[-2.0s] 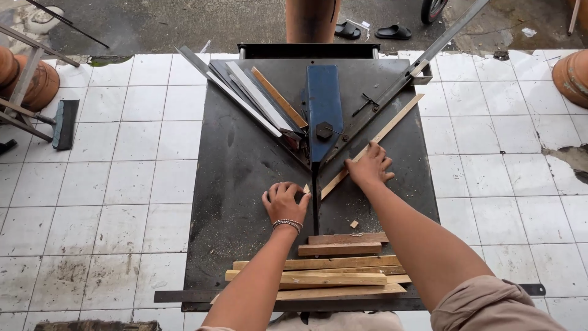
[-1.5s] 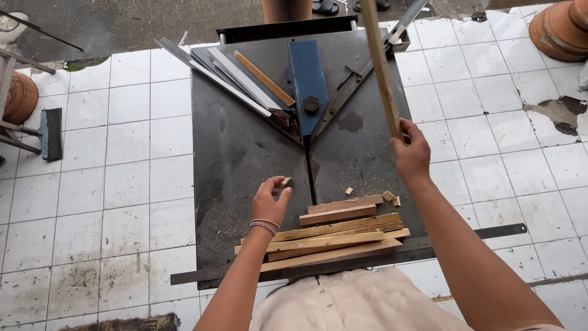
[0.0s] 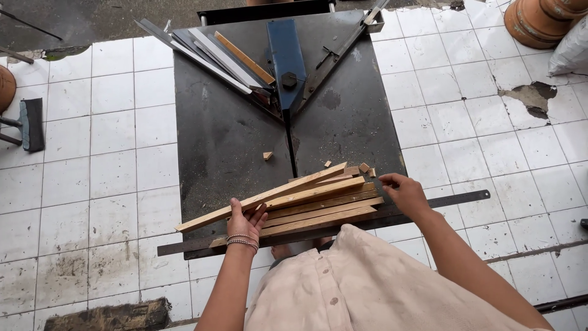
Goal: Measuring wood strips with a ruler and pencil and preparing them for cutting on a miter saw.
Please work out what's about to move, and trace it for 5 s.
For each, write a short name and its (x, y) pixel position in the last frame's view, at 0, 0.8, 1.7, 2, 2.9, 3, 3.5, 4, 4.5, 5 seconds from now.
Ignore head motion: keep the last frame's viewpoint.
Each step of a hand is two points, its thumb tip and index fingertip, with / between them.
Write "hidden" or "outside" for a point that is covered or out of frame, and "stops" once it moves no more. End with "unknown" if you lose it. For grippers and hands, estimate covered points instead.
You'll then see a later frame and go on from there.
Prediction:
pale mitered wood strip: (262, 198) (237, 196) (256, 209) (262, 209) (233, 180) (230, 172) (205, 153) (188, 167) (197, 185) (196, 183)
mitered wood strip with dark holes: (296, 226) (296, 226) (291, 233) (281, 215) (232, 165) (229, 160) (211, 142) (190, 168) (190, 181) (190, 182)
left hand: (232, 198)/(245, 206) (209, 205)/(224, 210) (224, 215)/(241, 220) (224, 215)/(242, 216) (212, 154)/(214, 155) (212, 151)/(212, 152) (226, 149)/(218, 147) (210, 190)/(186, 181) (215, 200)/(192, 187) (214, 200)/(189, 193)
right hand: (385, 189)/(381, 179) (384, 207)/(379, 193) (334, 229)/(335, 217) (332, 213)/(330, 205) (289, 208)/(279, 185) (293, 201)/(286, 183) (245, 182)/(249, 170) (329, 165)/(325, 168) (341, 167)/(336, 170) (341, 165)/(342, 164)

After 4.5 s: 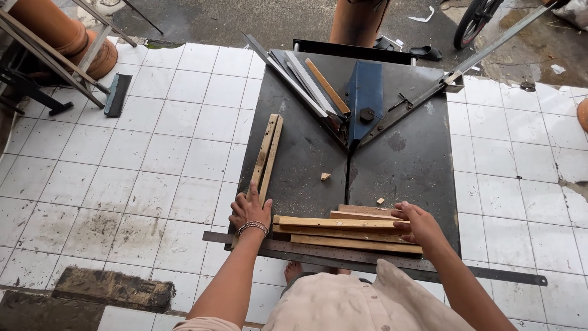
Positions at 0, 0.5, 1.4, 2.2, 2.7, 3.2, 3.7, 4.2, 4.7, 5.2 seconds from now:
yellowish wood strip: (342, 223) (344, 223) (377, 207) (362, 211) (344, 204) (320, 184) (327, 187) (351, 209) (365, 190) (350, 186)
left hand: (269, 201)/(253, 182) (269, 200)/(249, 187) (322, 206)/(315, 203) (319, 223)/(310, 222) (299, 227)/(291, 223) (283, 233)/(278, 223) (292, 220)/(278, 220) (295, 213)/(284, 210) (282, 177)/(287, 179) (268, 184)/(279, 212)
right hand: (404, 203)/(395, 205) (404, 201)/(401, 201) (437, 212)/(433, 204) (428, 192)/(412, 196) (432, 242)/(432, 227) (433, 242)/(427, 231) (441, 234)/(437, 224) (427, 196)/(409, 196) (435, 204)/(421, 205) (408, 207)/(395, 205)

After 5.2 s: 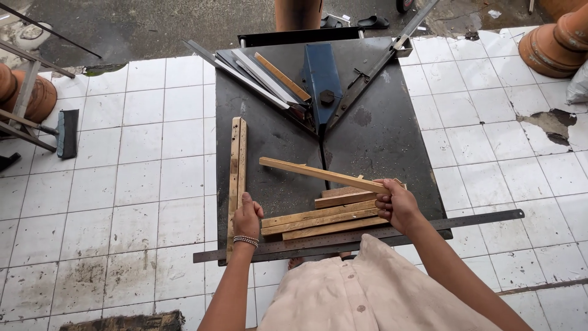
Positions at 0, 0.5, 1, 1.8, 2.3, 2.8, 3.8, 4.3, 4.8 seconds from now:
yellowish wood strip: (326, 176) (296, 163) (267, 176) (235, 189) (273, 145) (292, 139) (283, 103) stops
left hand: (245, 194)/(263, 218) (304, 201)/(307, 198) (286, 191)/(269, 179) (242, 207)/(237, 200) (291, 166)/(286, 156) (312, 154)/(296, 145) (303, 129)/(292, 108) (306, 131)/(295, 112) (308, 131)/(295, 111)
right hand: (385, 182)/(373, 182) (337, 201)/(331, 186) (316, 224)/(306, 203) (394, 181)/(386, 179) (324, 203)/(321, 193) (331, 187)/(334, 178) (377, 129)/(380, 118) (374, 135)/(380, 122) (374, 136)/(380, 122)

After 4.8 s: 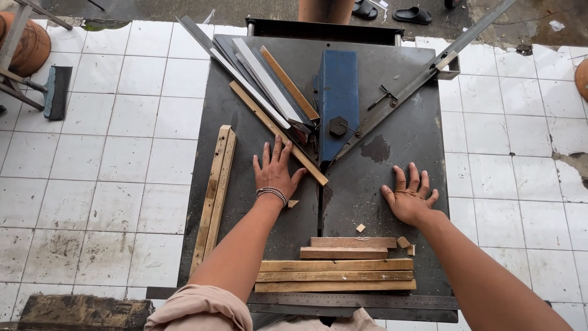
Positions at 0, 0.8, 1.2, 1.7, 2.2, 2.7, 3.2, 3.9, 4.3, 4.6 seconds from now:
left hand: (303, 171)/(290, 143) (312, 180)/(290, 142) (318, 186)/(287, 142) (322, 187)/(287, 145) (318, 186)/(294, 147) (314, 181)/(292, 146) (324, 195)/(292, 146) (303, 177)/(291, 145) (306, 171)/(292, 147) (305, 169)/(293, 147)

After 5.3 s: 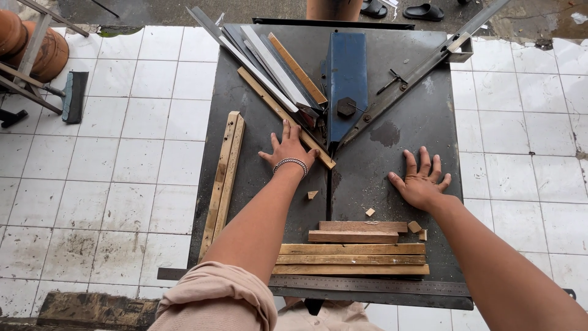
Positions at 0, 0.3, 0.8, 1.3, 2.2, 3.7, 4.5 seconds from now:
yellowish wood strip: (287, 118) (286, 113) (287, 116) (285, 126) (285, 126) (288, 142) (356, 267)
left hand: (312, 151)/(300, 130) (312, 147)/(301, 126) (314, 149)/(301, 128) (309, 168)/(295, 143) (374, 227)/(376, 223) (321, 185)/(328, 172) (358, 297)/(356, 303)
right hand: (392, 174)/(405, 153) (391, 169)/(405, 148) (391, 171)/(405, 150) (335, 191)/(349, 170) (434, 249)/(440, 239) (366, 223)/(361, 216) (544, 298)/(455, 271)

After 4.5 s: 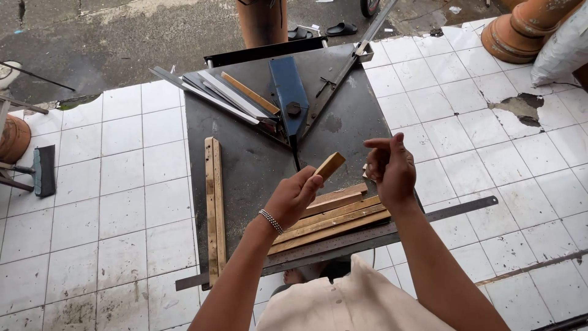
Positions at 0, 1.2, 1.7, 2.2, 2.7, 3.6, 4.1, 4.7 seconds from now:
yellowish wood strip: (320, 175) (303, 281) (285, 286) (289, 265) (289, 247) (288, 259) (282, 203) (292, 196)
long steel ruler: (342, 243) (345, 239) (379, 235) (391, 218) (357, 235) (353, 253) (339, 215) (369, 205)
black pencil: hidden hidden hidden hidden hidden (368, 216) (369, 211) (372, 204)
left hand: (319, 175)/(322, 187) (245, 281)/(255, 275) (226, 288)/(234, 277) (229, 278)/(248, 270) (223, 248)/(248, 243) (225, 255)/(249, 251) (208, 193)/(238, 191) (218, 202)/(239, 192)
right hand: (403, 134)/(363, 141) (344, 250)/(336, 242) (372, 250)/(359, 239) (400, 229)/(399, 217) (380, 225)/(381, 229) (373, 223)/(374, 219) (336, 208)/(334, 226) (355, 211)/(367, 219)

